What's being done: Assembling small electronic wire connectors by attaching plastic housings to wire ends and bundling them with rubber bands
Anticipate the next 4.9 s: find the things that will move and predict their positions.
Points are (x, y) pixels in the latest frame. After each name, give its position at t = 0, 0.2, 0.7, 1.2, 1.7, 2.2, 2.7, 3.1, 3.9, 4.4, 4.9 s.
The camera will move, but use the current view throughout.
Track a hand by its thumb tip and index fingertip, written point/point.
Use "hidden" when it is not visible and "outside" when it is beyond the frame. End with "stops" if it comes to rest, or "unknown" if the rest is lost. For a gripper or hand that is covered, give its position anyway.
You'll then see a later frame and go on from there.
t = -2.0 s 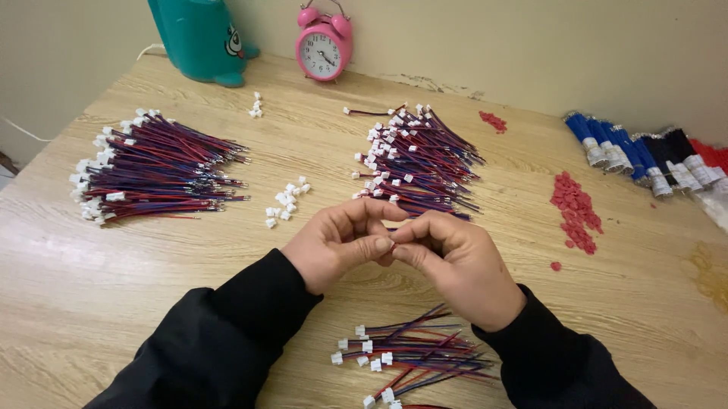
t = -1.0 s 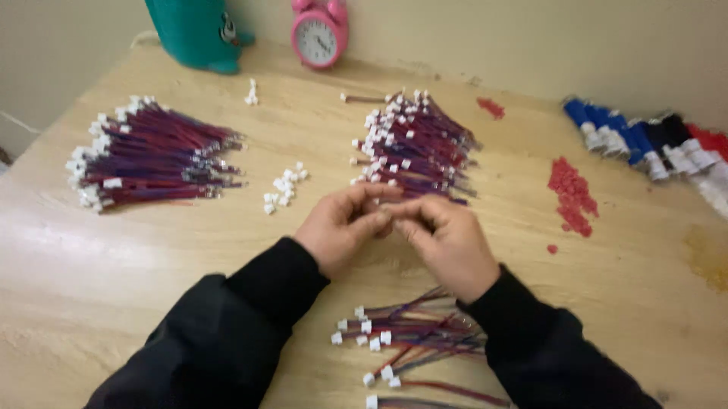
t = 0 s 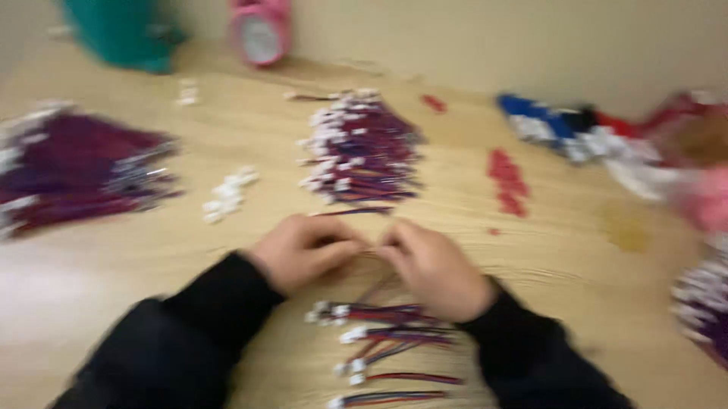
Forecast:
three-wire lead with white connector: (377, 249) (377, 233) (368, 232) (368, 239) (374, 227) (375, 224) (339, 204) (349, 207) (352, 213) (355, 209) (353, 217)
small red plastic clip: hidden hidden hidden hidden hidden (429, 211) (344, 205) (333, 205) (334, 210) stops
left hand: (361, 251)/(365, 247) (339, 233)/(343, 220) (342, 230)/(342, 222) (339, 226)/(342, 222) (340, 223)/(342, 213) (337, 217)/(339, 209) (327, 197)/(331, 200) (326, 196)/(331, 207) (332, 199)/(336, 213) (330, 199)/(334, 212) (337, 214)/(339, 221)
right hand: (378, 251)/(381, 249) (429, 232)/(430, 225) (498, 221)/(498, 221) (496, 225)/(500, 218) (477, 222)/(482, 219) (431, 215)/(425, 200) (344, 218)/(337, 196) (332, 212)/(327, 199) (335, 213)/(331, 198) (336, 215)/(330, 199) (341, 223)/(342, 212)

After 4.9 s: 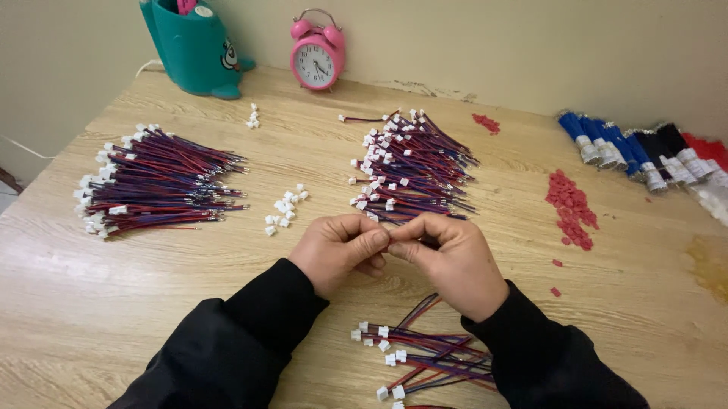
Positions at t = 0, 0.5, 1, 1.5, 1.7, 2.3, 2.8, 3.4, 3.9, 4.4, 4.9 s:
three-wire lead with white connector: hidden hidden hidden hidden hidden (425, 285) (454, 280) (433, 258) (427, 247) (420, 238) (390, 231)
three-wire lead with white connector: hidden hidden hidden hidden hidden (407, 289) (409, 301) (411, 315) stops
small red plastic clip: (557, 262) (557, 262) (557, 262) (557, 262) (557, 262) (557, 262) (557, 262) (562, 265) (520, 256) (465, 245) (385, 235)
left hand: (385, 235)/(386, 241) (382, 227)/(385, 234) (385, 228)/(384, 235) (391, 225)/(392, 233) (377, 217)/(375, 226) (404, 265)/(411, 272) (397, 288)/(413, 252) (393, 260)/(395, 241) (389, 249)/(391, 235) (384, 237)/(385, 223) (379, 228)/(378, 208)
right hand: (388, 245)/(389, 234) (391, 234)/(390, 223) (390, 229)/(392, 221) (392, 234)/(396, 222) (392, 290)/(401, 278) (417, 287)/(417, 285) (434, 276)/(430, 269) (565, 263)/(567, 257) (556, 258)/(557, 256) (471, 251)/(466, 227) (386, 245)/(386, 225)

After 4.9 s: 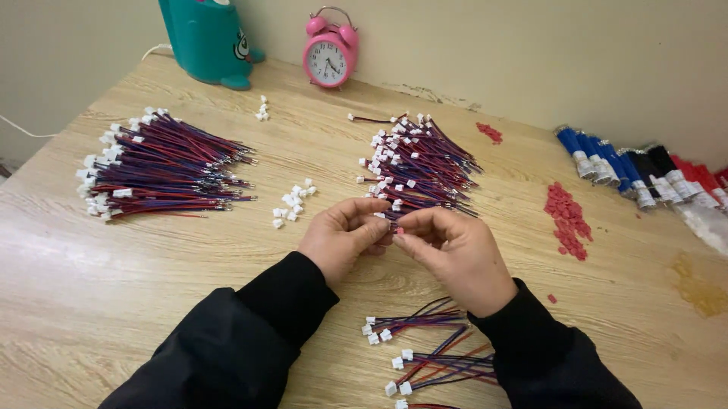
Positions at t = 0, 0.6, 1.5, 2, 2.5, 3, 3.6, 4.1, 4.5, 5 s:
three-wire lead with white connector: (398, 228) (412, 232) stops
left hand: (386, 225)/(386, 206) (389, 226)/(389, 208) (386, 219)/(387, 232) (391, 230)/(392, 234) (392, 230)/(396, 232) (394, 229)/(395, 233) (389, 222)/(392, 232) stops
right hand: (396, 241)/(397, 221) (393, 235)/(395, 222) (396, 231)/(394, 219) (399, 237)/(399, 229) (403, 232)/(400, 226) (405, 232)/(402, 226) (400, 232)/(401, 222) (400, 236)/(401, 227) (402, 233)/(405, 224) (406, 230)/(404, 225)

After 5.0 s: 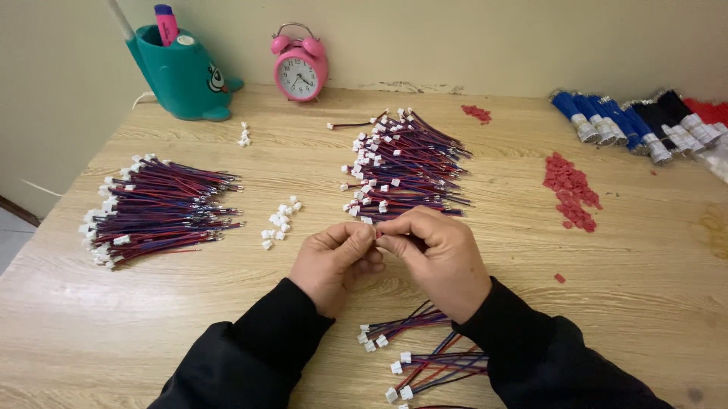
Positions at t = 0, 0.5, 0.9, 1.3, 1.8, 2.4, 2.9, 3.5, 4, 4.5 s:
three-wire lead with white connector: hidden hidden hidden hidden (402, 289) (417, 248) (417, 251) (399, 235) (382, 228) (397, 230)
small red plastic clip: (560, 277) (560, 277) (560, 277) (560, 277) (560, 277) (560, 277) (560, 273) (405, 232) (381, 233) (379, 231)
left hand: (369, 227)/(375, 238) (369, 229)/(374, 239) (378, 236)/(380, 244) (372, 229)/(371, 230) (378, 232)/(388, 241) (374, 241)/(378, 234) (371, 239)/(376, 236) (375, 236)/(379, 227) (375, 233)/(372, 215) (370, 230)/(370, 213)
right hand: (378, 235)/(375, 230) (382, 234)/(379, 233) (381, 240)/(382, 235) (387, 245)/(390, 237) (404, 293)/(408, 292) (573, 244)/(571, 234) (561, 273)/(568, 275) (404, 245)/(399, 223) (384, 241)/(378, 227) (381, 236)/(376, 226)

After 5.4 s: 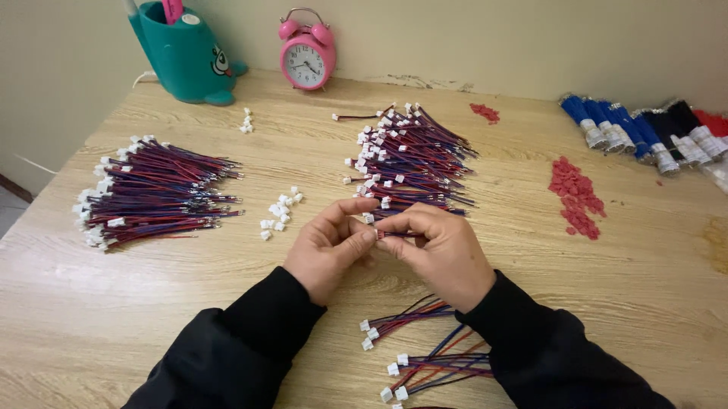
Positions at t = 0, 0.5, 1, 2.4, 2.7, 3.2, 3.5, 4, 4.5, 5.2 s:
three-wire lead with white connector: (403, 235) (405, 239) (407, 236) (404, 245) (400, 242) (398, 248) (399, 245) (389, 232) (422, 227) (422, 227)
three-wire lead with white connector: hidden hidden hidden hidden hidden hidden (407, 310) (401, 312) (413, 275) (415, 251)
small red plastic clip: (381, 234) (384, 239) (383, 236) (385, 246) (387, 244) (390, 250) hidden hidden hidden hidden
left hand: (374, 233)/(372, 205) (379, 239)/(377, 212) (375, 236)/(371, 207) (386, 244)/(392, 221) (383, 245)/(384, 209) (390, 252)/(391, 217) (394, 259)/(400, 219) (371, 230)/(371, 204) (395, 275)/(406, 274) (372, 245)/(385, 240)
right hand: (380, 238)/(375, 225) (387, 241)/(378, 233) (387, 242)/(383, 231) (387, 245)/(385, 239) (390, 240)/(387, 234) (391, 247)/(389, 242) (390, 254)/(392, 247) (390, 333)/(396, 308) (420, 285)/(425, 277) (578, 231)/(577, 238)

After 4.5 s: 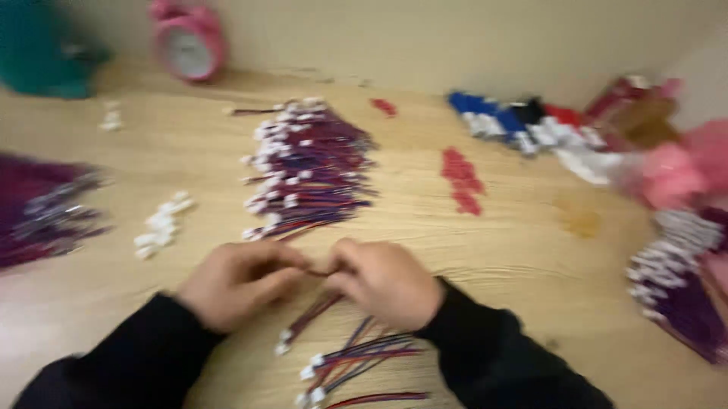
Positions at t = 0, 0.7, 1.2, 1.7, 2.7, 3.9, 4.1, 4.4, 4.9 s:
three-wire lead with white connector: (320, 273) (322, 247) (321, 246) (324, 251) (302, 226) (295, 233) (295, 238) (298, 237) (300, 228)
small red plastic clip: hidden hidden (456, 203) (430, 216) (281, 228) (282, 235) (282, 241) (284, 237) (287, 231)
left hand: (301, 275)/(313, 272) (275, 248)/(289, 241) (274, 248)/(286, 240) (278, 246)/(289, 242) (276, 229)/(277, 214) (279, 235)/(277, 208) (280, 242)/(278, 210) (288, 240)/(291, 208) (280, 232)/(286, 226)
right hand: (327, 282)/(331, 273) (465, 211)/(464, 217) (457, 204)/(460, 211) (433, 216)/(438, 221) (283, 236)/(273, 223) (278, 245)/(270, 231) (281, 248)/(276, 235) (283, 245)/(281, 234) (281, 232)/(280, 221)

